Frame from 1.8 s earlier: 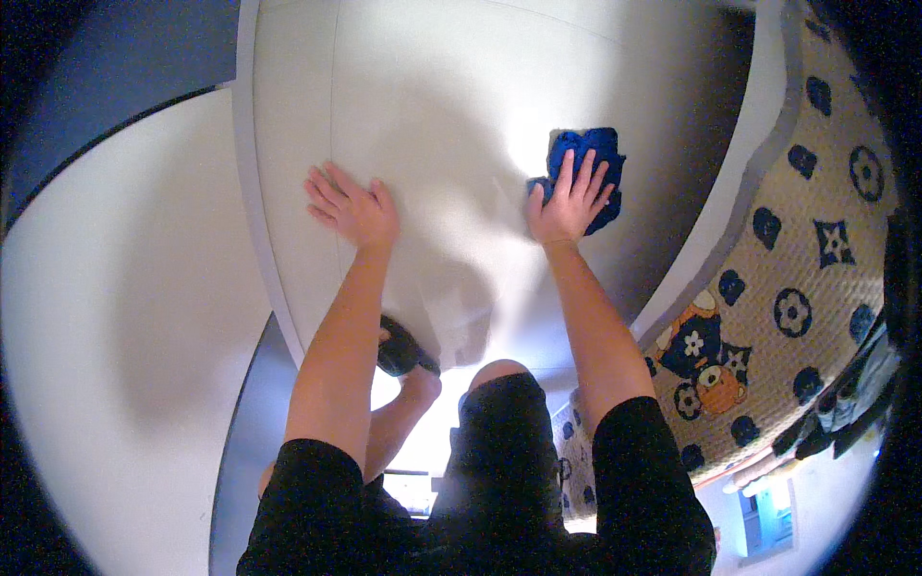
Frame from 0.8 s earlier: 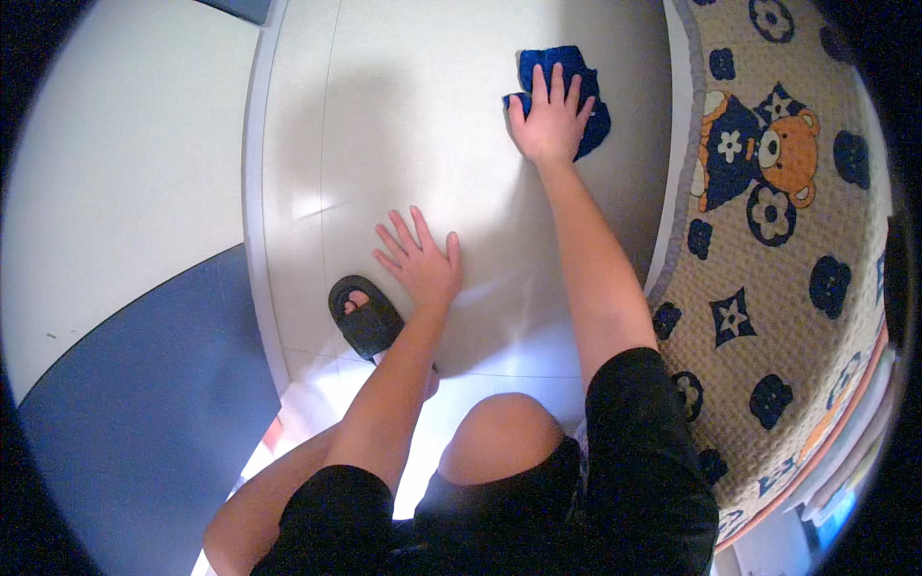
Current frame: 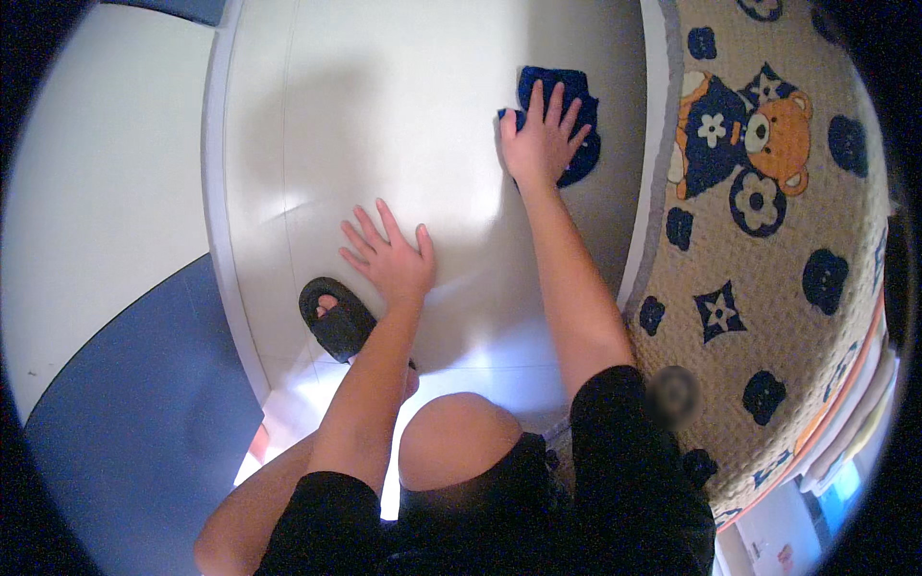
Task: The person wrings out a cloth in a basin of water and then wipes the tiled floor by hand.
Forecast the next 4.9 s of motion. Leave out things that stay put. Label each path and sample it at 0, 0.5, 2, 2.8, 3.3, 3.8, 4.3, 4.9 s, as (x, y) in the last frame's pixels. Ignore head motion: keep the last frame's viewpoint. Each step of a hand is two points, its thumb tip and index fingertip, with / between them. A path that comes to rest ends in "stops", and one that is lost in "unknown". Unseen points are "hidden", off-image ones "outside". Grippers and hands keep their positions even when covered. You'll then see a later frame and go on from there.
blue cleaning cloth: (555, 124) (549, 317) (492, 259) (456, 122) (413, 176) (375, 287) (449, 100) (456, 47)
left hand: (418, 228)/(375, 201) (412, 230)/(369, 204) (340, 305)/(305, 289) unknown
right hand: (510, 110)/(544, 83) (520, 302)/(558, 287) (453, 283)/(462, 242) (419, 132)/(421, 91) (408, 208)/(379, 180) (379, 336)/(346, 317) (414, 117)/(422, 70) unknown

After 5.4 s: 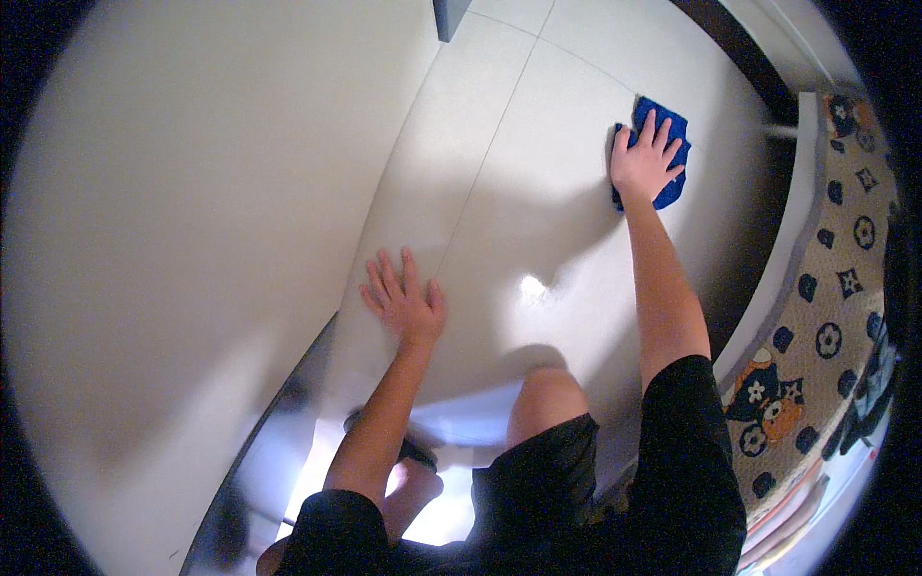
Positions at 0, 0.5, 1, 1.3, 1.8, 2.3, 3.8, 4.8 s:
blue cleaning cloth: (653, 153) (534, 184) (569, 97) (459, 196) (537, 64) (449, 200) (472, 245) (606, 291)
left hand: (433, 281)/(404, 248) (434, 284)/(405, 250) (436, 283)/(396, 253) (433, 283)/(388, 256) (424, 289)/(379, 265) (429, 286)/(384, 263) (431, 288)/(386, 263) (427, 284)/(389, 255)
right hand: (625, 126)/(657, 111) (494, 210)/(497, 168) (530, 86)/(542, 53) (428, 241)/(414, 203) (490, 45)/(516, 17) (421, 242)/(407, 207) (443, 295)/(429, 253) (568, 312)/(584, 274)

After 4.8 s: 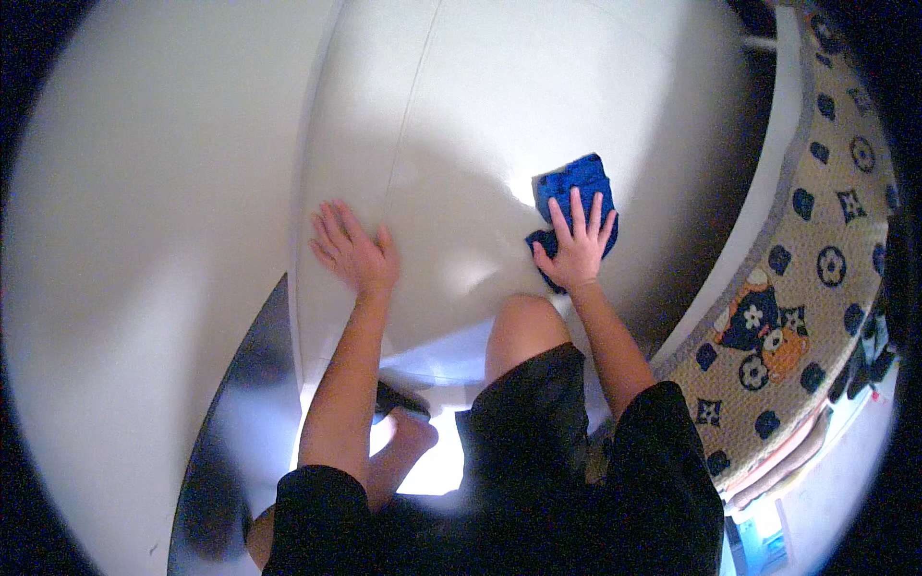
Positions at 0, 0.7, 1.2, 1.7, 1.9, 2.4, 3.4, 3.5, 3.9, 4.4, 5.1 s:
blue cleaning cloth: (575, 216) (579, 215) (573, 215) (391, 266) (482, 137) (355, 289) (599, 184) (601, 184) (485, 256) (632, 198) (658, 204)
left hand: (381, 227)/(337, 202) (393, 247)/(351, 228) (456, 335)/(436, 308) (456, 339)/(434, 312) (461, 339)/(440, 313) (458, 342)/(453, 321) (456, 340)/(454, 319) unknown
right hand: (536, 242)/(549, 199) (541, 227)/(554, 187) (535, 214)/(557, 179) (392, 301)/(359, 282) (435, 149)/(435, 106) (363, 318)/(330, 306) (556, 178)/(572, 143) (558, 179)/(576, 145) (467, 295)/(458, 266) (605, 177)/(637, 159) (643, 172)/(674, 167)

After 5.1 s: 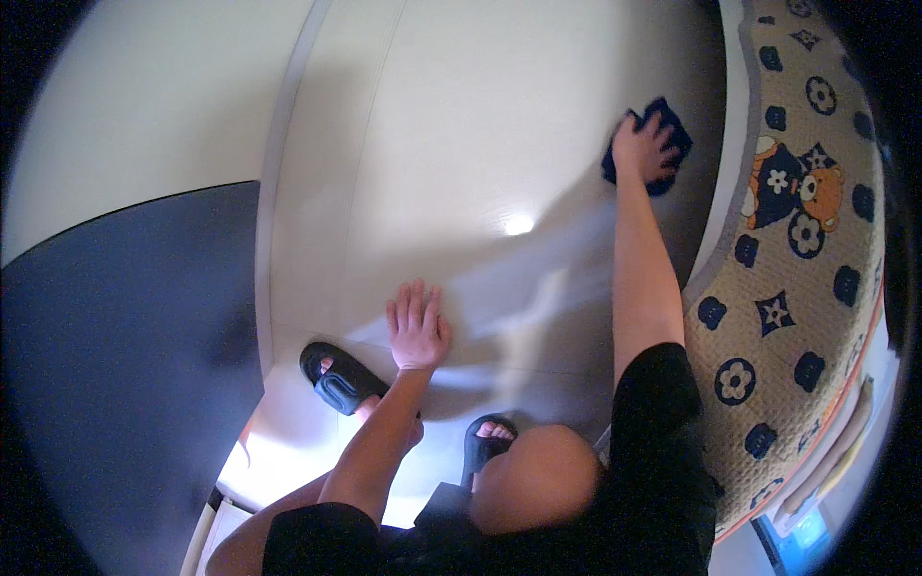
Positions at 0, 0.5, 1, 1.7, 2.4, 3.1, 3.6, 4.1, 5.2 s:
blue cleaning cloth: (648, 147) (338, 188) (593, 243) (569, 353) (566, 349) (568, 343) (581, 345) (457, 356) (505, 311)
left hand: (439, 317)/(434, 288) (439, 318)/(434, 288) (435, 316)/(431, 286) (433, 316)/(424, 285) (433, 337)/(411, 292) (441, 361)/(409, 300) (395, 363)/(370, 336) unknown
right hand: (625, 114)/(655, 108) (328, 234)/(307, 196) (562, 232)/(590, 207) (534, 355)/(566, 332) (529, 358)/(561, 332) (530, 344)/(561, 319) (551, 336)/(577, 316) (429, 379)/(432, 355) (483, 327)/(482, 289)

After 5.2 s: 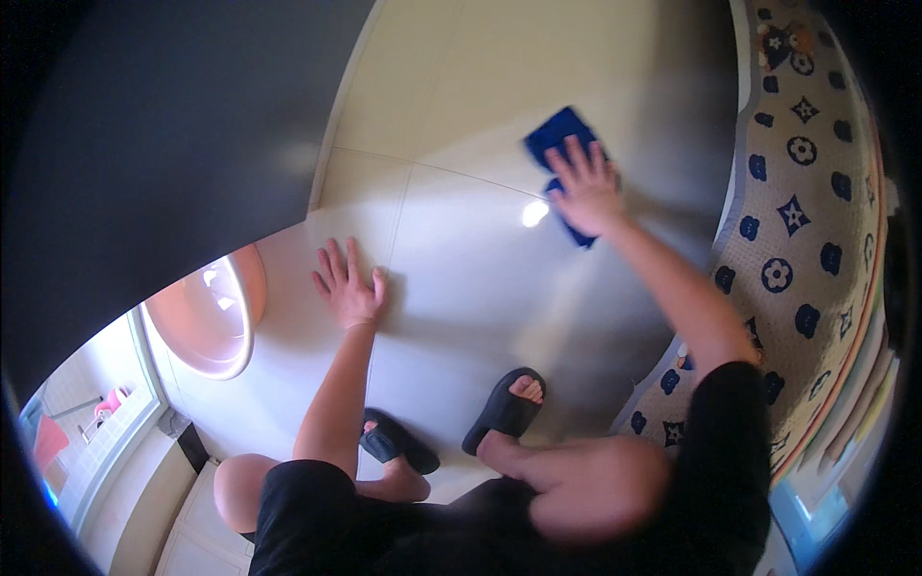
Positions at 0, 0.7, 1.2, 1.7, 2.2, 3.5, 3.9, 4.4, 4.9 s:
blue cleaning cloth: (573, 171) (427, 127) (523, 77) (402, 209) (490, 166) (502, 216) (632, 312) (500, 278) (546, 206)
left hand: (374, 272)/(346, 241) (382, 274)/(352, 242) (391, 273)/(359, 242) (378, 275)/(335, 252) (377, 272)/(340, 247) (361, 265)/(325, 240) (360, 261)/(324, 236) (351, 261)/(316, 237) (359, 261)/(325, 234)
right hand: (549, 192)/(549, 148) (405, 164)/(396, 128) (481, 80)/(490, 47) (393, 235)/(372, 220) (475, 211)/(457, 179) (478, 241)/(483, 206) (627, 288)/(649, 292) (478, 291)/(495, 262) (510, 213)/(534, 185)

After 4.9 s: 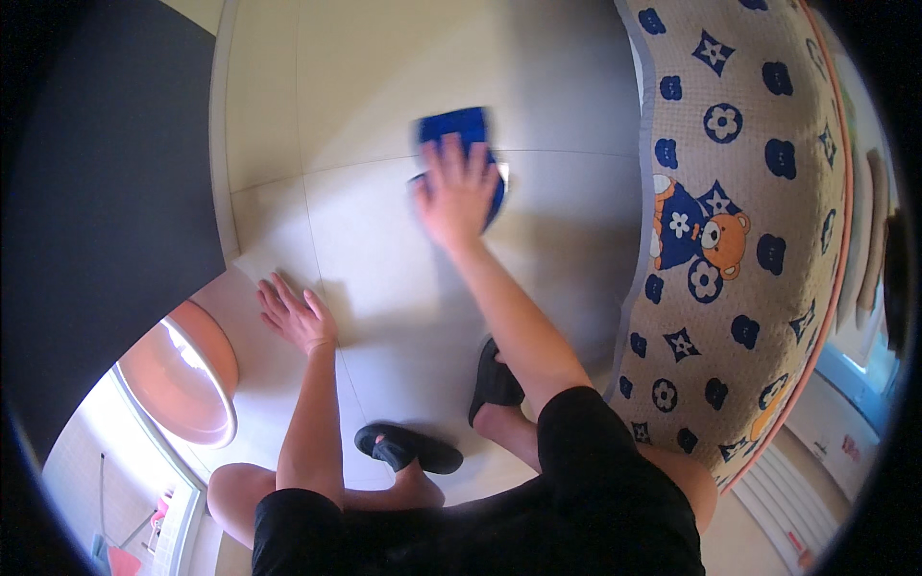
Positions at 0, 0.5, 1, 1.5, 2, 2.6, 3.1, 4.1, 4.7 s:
blue cleaning cloth: (458, 166) (624, 173) (486, 54) (619, 110) (502, 34) (423, 106) (298, 187) (515, 219) (379, 225)
left hand: (307, 287)/(270, 274) (308, 292)/(273, 277) (305, 294)/(270, 278) (304, 297)/(270, 282) (300, 303)/(264, 286) (316, 301)/(281, 282) (321, 293)/(278, 282) (312, 351)/(280, 352) (309, 360)/(277, 359)
right hand: (426, 187)/(437, 151) (627, 134)/(644, 134) (463, 70)/(461, 38) (612, 76)/(635, 88) (474, 38)/(475, 8) (411, 135)/(406, 95) (280, 225)/(268, 192) (479, 211)/(509, 187) (370, 250)/(355, 218)

